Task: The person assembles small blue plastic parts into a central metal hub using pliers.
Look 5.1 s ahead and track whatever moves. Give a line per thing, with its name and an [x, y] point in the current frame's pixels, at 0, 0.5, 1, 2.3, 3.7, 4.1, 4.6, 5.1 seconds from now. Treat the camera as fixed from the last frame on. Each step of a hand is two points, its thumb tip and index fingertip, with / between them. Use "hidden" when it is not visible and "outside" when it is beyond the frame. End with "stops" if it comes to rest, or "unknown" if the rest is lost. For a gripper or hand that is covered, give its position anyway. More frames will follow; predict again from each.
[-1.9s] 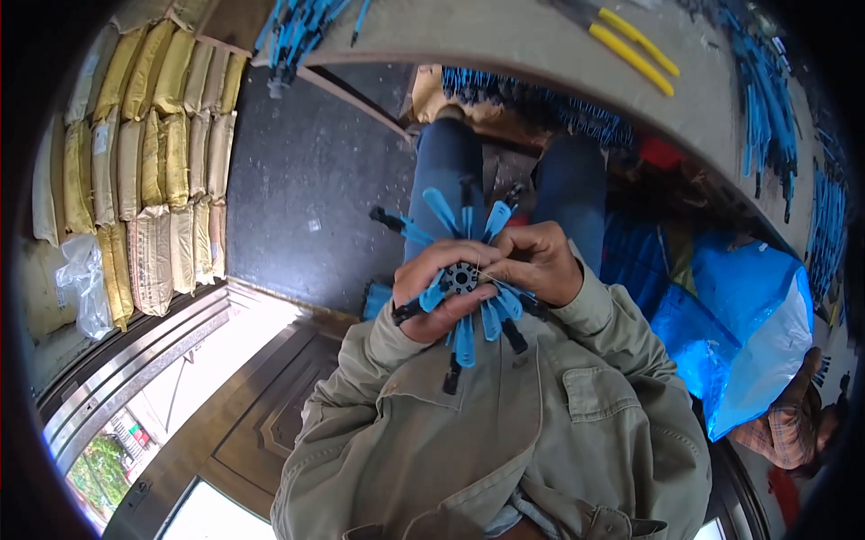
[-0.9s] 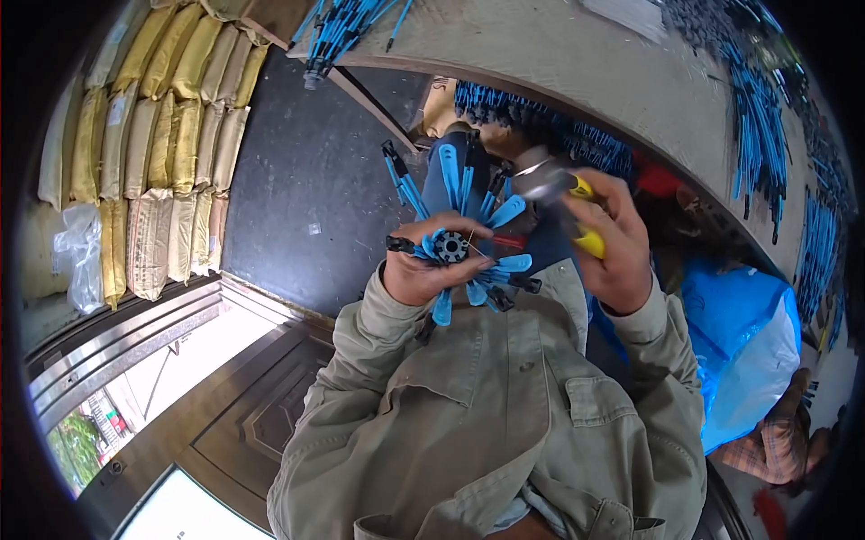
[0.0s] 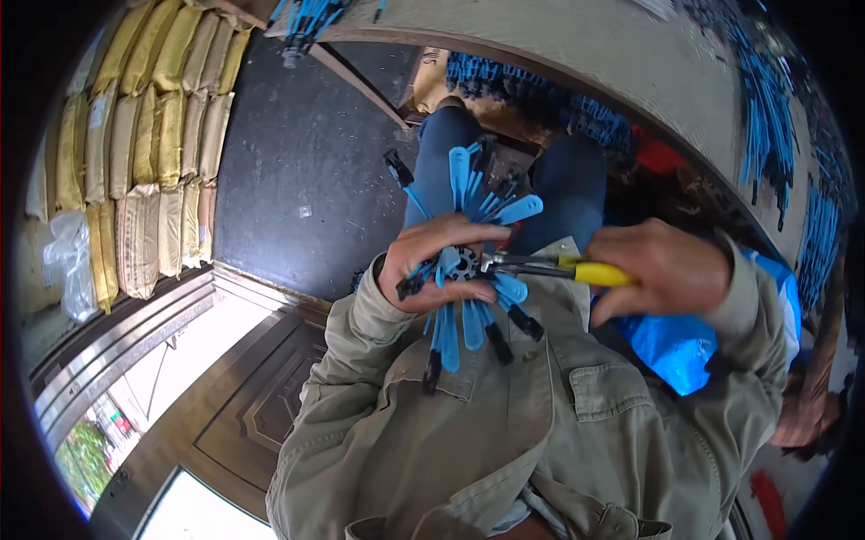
yellow-handled pliers: [565, 269] [537, 253] [541, 256] [532, 272] [563, 231] [567, 233] [613, 104] [671, 58]
blue rib assembly with round hub: [461, 263] [442, 261] [455, 251] [442, 251] [469, 239] [463, 242] [370, 166] outside
left hand: [492, 301]/[492, 226] [481, 294]/[481, 230] [491, 292]/[499, 217] [474, 305]/[495, 235] [500, 287]/[498, 226] [490, 294]/[494, 231] [347, 184]/[351, 143] unknown
right hand: [596, 300]/[589, 256] [571, 290]/[561, 256] [583, 267]/[579, 239] [597, 310]/[567, 266] [602, 262]/[599, 237] [605, 265]/[597, 241] [624, 162]/[636, 131] [682, 85]/[696, 93]

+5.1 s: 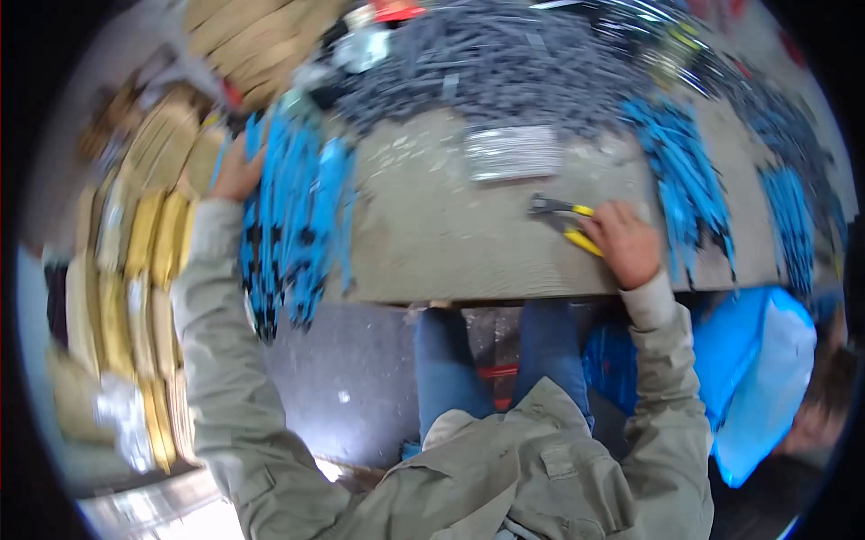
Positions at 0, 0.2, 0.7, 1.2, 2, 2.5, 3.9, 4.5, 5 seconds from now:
blue rib assembly with round hub: [268, 223] [286, 222] [295, 221] stops
bunch of blue ribs with black tips: hidden hidden [674, 158] [602, 202] [675, 348] [511, 344] [505, 335] [486, 362] [505, 362]
left hand: [274, 144]/[268, 128] [283, 151]/[273, 133] [332, 215]/[328, 178] [527, 225]/[492, 184] [583, 318]/[578, 275] [495, 289]/[507, 269] [479, 292]/[493, 281] [434, 324]/[444, 309] [491, 330]/[507, 336]
right hand: [593, 226]/[607, 225] [640, 216]/[649, 216] [671, 155]/[685, 153] [613, 238]/[624, 237] [675, 338]/[680, 335] [609, 292]/[616, 285] [547, 356]/[543, 349] [670, 170]/[671, 168] [670, 155]/[676, 152]

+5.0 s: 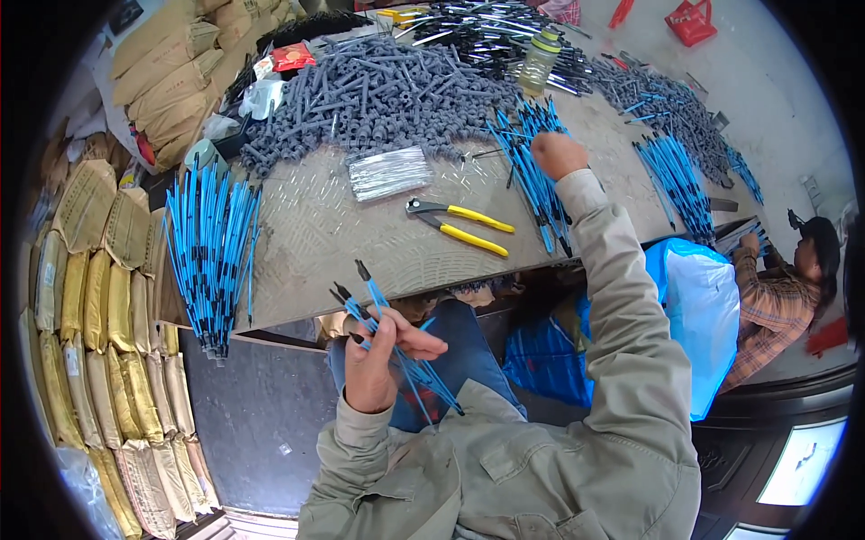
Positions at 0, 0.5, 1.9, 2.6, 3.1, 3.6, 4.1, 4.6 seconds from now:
bunch of blue ribs with black tips: [399, 348] [396, 348] [397, 320] [401, 325] [406, 347] [393, 309] [378, 315] [389, 327]
left hand: [377, 320]/[396, 326] [384, 321]/[404, 333] [385, 286]/[398, 268] [386, 296]/[388, 285] [403, 321]/[418, 310] [382, 276]/[395, 257] [368, 287]/[375, 279] [380, 290]/[392, 274]
right hand: [534, 149]/[541, 144] [571, 130]/[572, 129] [540, 296]/[530, 292] [522, 137]/[539, 134] [536, 126]/[544, 126] [546, 280]/[540, 258] [501, 195]/[501, 185] [525, 199]/[536, 192]

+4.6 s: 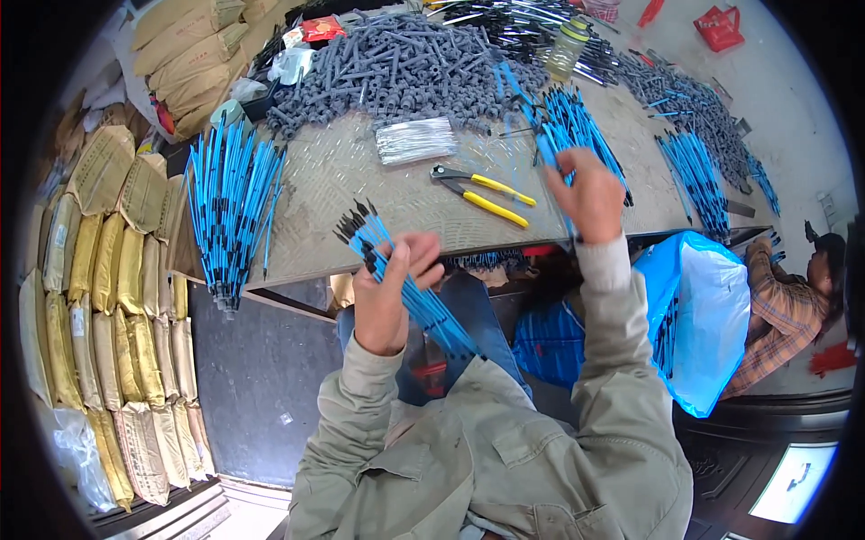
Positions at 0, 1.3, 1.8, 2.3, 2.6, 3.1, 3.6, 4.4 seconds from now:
bunch of blue ribs with black tips: [408, 283] [414, 282] [380, 264] [386, 299] [396, 305] [413, 312] [433, 308] [395, 286]
left hand: [403, 244]/[415, 232] [394, 236]/[400, 223] [353, 228]/[356, 219] [360, 288]/[371, 269] [393, 289]/[404, 275] [412, 283]/[423, 276] [434, 271]/[444, 265] [408, 278]/[410, 260]
right hand: [550, 173]/[561, 167] [532, 184]/[542, 188] [465, 299]/[468, 289] [550, 138]/[558, 138] [543, 138]/[551, 135] [578, 115]/[586, 113] [658, 245]/[669, 225] [451, 301]/[443, 278]

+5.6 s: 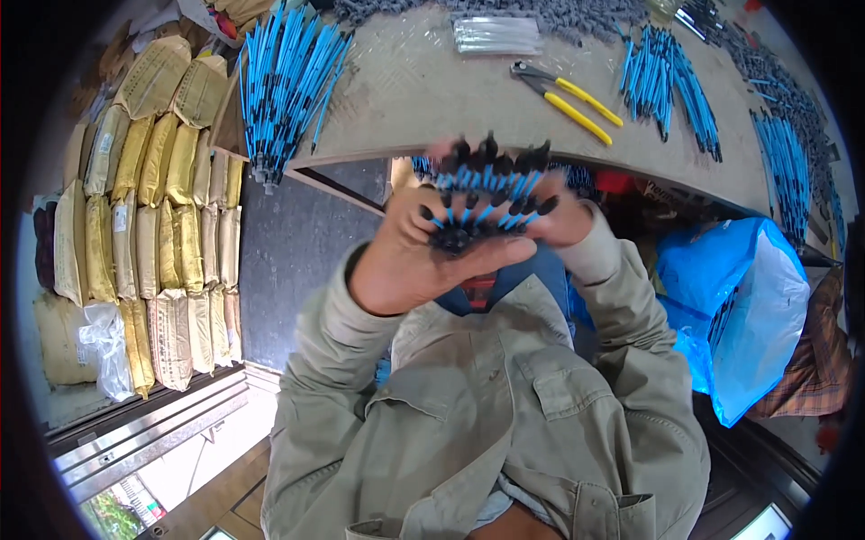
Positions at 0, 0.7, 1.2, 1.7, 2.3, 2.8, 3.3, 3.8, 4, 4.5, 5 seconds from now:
bunch of blue ribs with black tips: [484, 209] [422, 188] [427, 248] [454, 150] [457, 133] stops
thin metal wire: hidden hidden hidden hidden [507, 74] [479, 114] [469, 113] [464, 112] [465, 110] [465, 115] [465, 122]
left hand: [520, 256]/[530, 231] [432, 135]/[467, 115] [418, 309]/[472, 262] [475, 185]/[488, 158] [471, 151]/[486, 137] [473, 148]/[487, 132] [470, 151]/[478, 134] [469, 148]/[477, 135] [470, 149]/[478, 136] [473, 157]/[481, 148] [465, 149]/[477, 141]
right hand: [547, 207]/[483, 164] [478, 260]/[425, 254] [519, 114]/[428, 122] [500, 38]/[506, 37] [523, 79]/[517, 73] [520, 126]/[497, 107] [511, 130]/[491, 106] [503, 126]/[486, 102] [502, 127]/[486, 102] [499, 129]/[487, 103] [500, 129]/[486, 109]

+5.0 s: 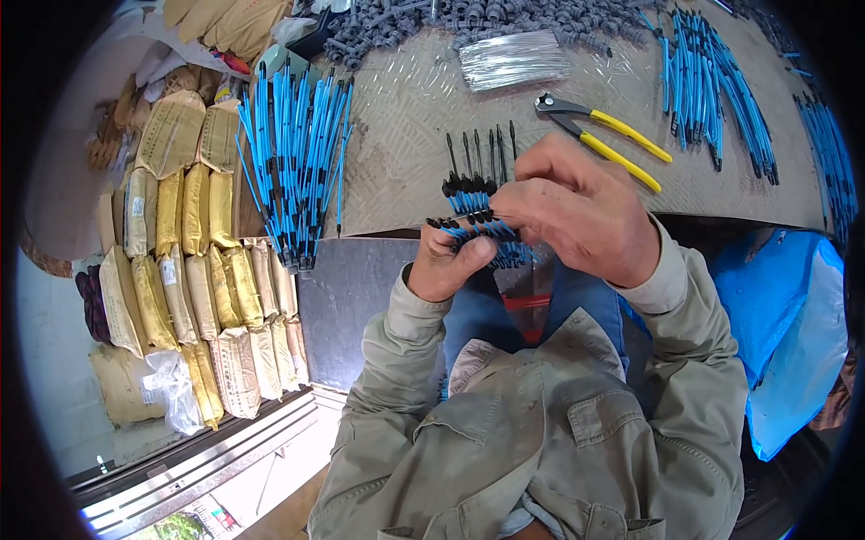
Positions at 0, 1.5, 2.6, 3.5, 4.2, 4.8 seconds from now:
thin metal wire: [484, 219] [470, 204] [465, 213] [470, 212] [454, 219] [463, 221]
thin metal wire: hidden hidden [515, 159] [488, 165] [484, 171] [479, 169]
left hand: [490, 241]/[505, 221] [519, 239]/[524, 220] [517, 243]/[517, 220] [516, 241]/[522, 216] [515, 248]/[517, 213] [516, 253]/[523, 222]
right hand: [526, 215]/[506, 203] [506, 55]/[508, 54] [559, 169]/[535, 149] [525, 187]/[495, 165] [512, 180]/[494, 166] [504, 180]/[480, 162]

